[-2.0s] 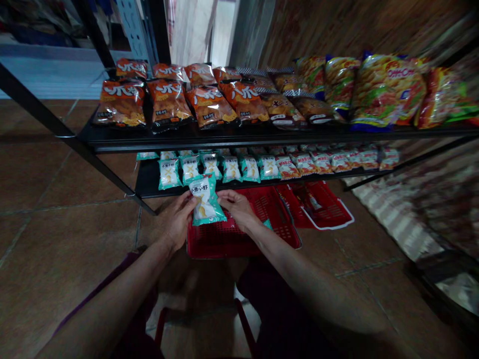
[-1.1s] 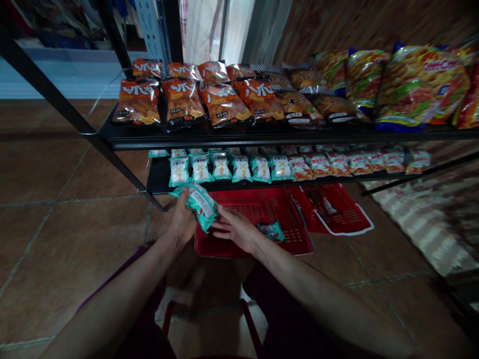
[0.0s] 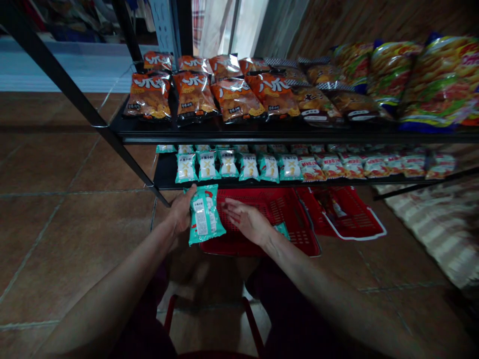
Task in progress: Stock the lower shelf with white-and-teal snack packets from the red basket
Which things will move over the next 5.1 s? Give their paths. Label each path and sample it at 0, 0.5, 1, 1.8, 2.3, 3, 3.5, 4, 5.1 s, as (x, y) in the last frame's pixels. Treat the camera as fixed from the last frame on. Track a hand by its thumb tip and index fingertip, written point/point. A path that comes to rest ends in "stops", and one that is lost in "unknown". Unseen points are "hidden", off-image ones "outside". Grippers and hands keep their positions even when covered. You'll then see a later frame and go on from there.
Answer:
white-and-teal snack packet: (204, 213) (224, 223) (227, 213) (217, 205) (218, 203) (217, 199) (215, 196) (206, 202) (204, 201)
left hand: (199, 186)/(201, 191) (226, 209)/(226, 201) (226, 215)/(223, 202) (214, 204)/(211, 197) (217, 205)/(212, 199) (215, 205)/(213, 201) (211, 200)/(211, 199) (192, 188)/(191, 191) (188, 187)/(187, 192)
right hand: (232, 208)/(226, 201) (231, 193)/(233, 198) (241, 185)/(239, 189) (228, 197)/(227, 190) (226, 197)/(227, 189) (226, 198)/(227, 190) (227, 206)/(225, 190) (219, 209)/(220, 206) (217, 212)/(228, 192)

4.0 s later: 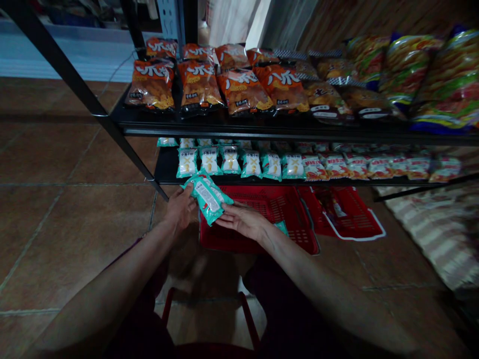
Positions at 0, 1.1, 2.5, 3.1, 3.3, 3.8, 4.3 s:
white-and-teal snack packet: (208, 197) (206, 196) (208, 203) (203, 204) (199, 205) (188, 206) (191, 207)
left hand: (194, 183)/(193, 186) (190, 182)/(189, 187) (198, 188)/(200, 189) (193, 187)/(194, 190) (192, 187)/(193, 191) (184, 197)/(184, 194) (192, 207)/(189, 196)
right hand: (222, 206)/(222, 202) (219, 208)/(230, 189) (218, 216)/(215, 205) (211, 220)/(211, 214) (208, 219)/(206, 213) (191, 206)/(193, 201) (193, 208)/(196, 204)

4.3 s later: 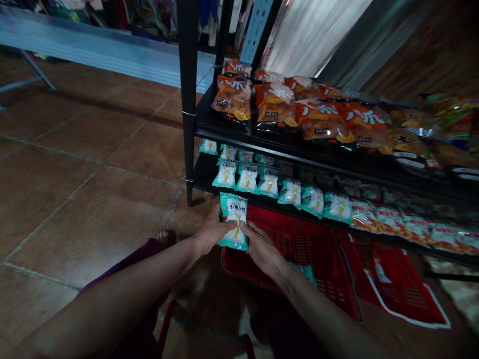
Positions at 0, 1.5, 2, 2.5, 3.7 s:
white-and-teal snack packet: (234, 221) (211, 152) (211, 150) (210, 152) (209, 155)
left hand: (238, 222)/(233, 209) (208, 152)/(209, 145) (207, 156)/(206, 149) (208, 161)/(206, 153) (208, 165)/(205, 155)

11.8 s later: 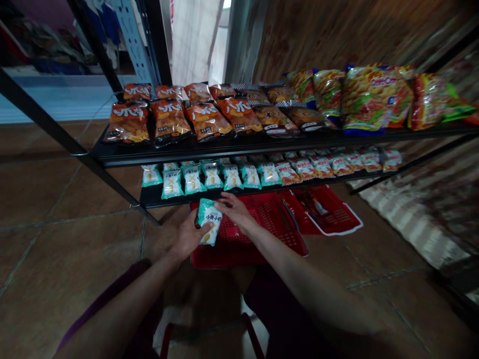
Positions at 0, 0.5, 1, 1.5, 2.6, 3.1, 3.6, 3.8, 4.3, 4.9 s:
white-and-teal snack packet: (209, 221) (207, 230) (209, 232) (185, 212) (181, 219) stops
left hand: (214, 224)/(207, 212) (207, 232)/(204, 223) (205, 238)/(205, 228) (185, 219)/(182, 210) (169, 208)/(172, 206) (169, 204)/(169, 203) (168, 203)/(164, 206) stops
right hand: (215, 204)/(218, 196) (204, 201)/(206, 206) (207, 202)/(209, 206) (200, 213)/(204, 214) (196, 222)/(202, 217) (200, 218)/(207, 217) (202, 216)/(214, 219) (200, 216)/(211, 217) (201, 219)/(210, 219) (202, 217)/(207, 215)

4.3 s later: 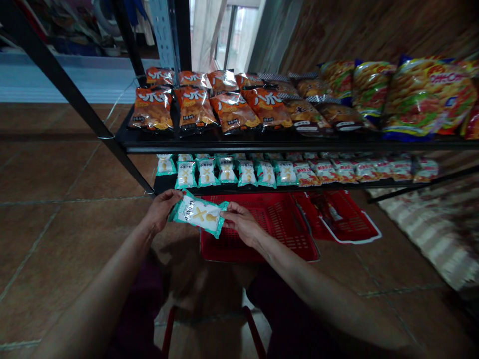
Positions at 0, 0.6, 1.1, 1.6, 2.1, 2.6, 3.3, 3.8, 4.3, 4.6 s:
white-and-teal snack packet: (200, 213) (201, 212) (199, 212) (201, 210) (204, 203) (189, 206) (196, 209) (195, 207) (199, 211) (197, 212)
left hand: (185, 196)/(182, 197) (184, 197)/(183, 198) (182, 198)/(177, 200) (180, 197)/(179, 195) (188, 197)/(196, 203) (175, 196)/(180, 195) (179, 198)/(182, 200) (178, 198)/(180, 197) (185, 198)/(187, 198) (183, 198)/(187, 197)
right hand: (220, 214)/(228, 215) (221, 212)/(225, 210) (218, 214)/(225, 213) (219, 214)/(228, 215) (217, 221)/(210, 222) (211, 224)/(207, 213) (214, 218)/(219, 218) (217, 214)/(222, 200) (214, 218)/(208, 208) (204, 232)/(203, 211)

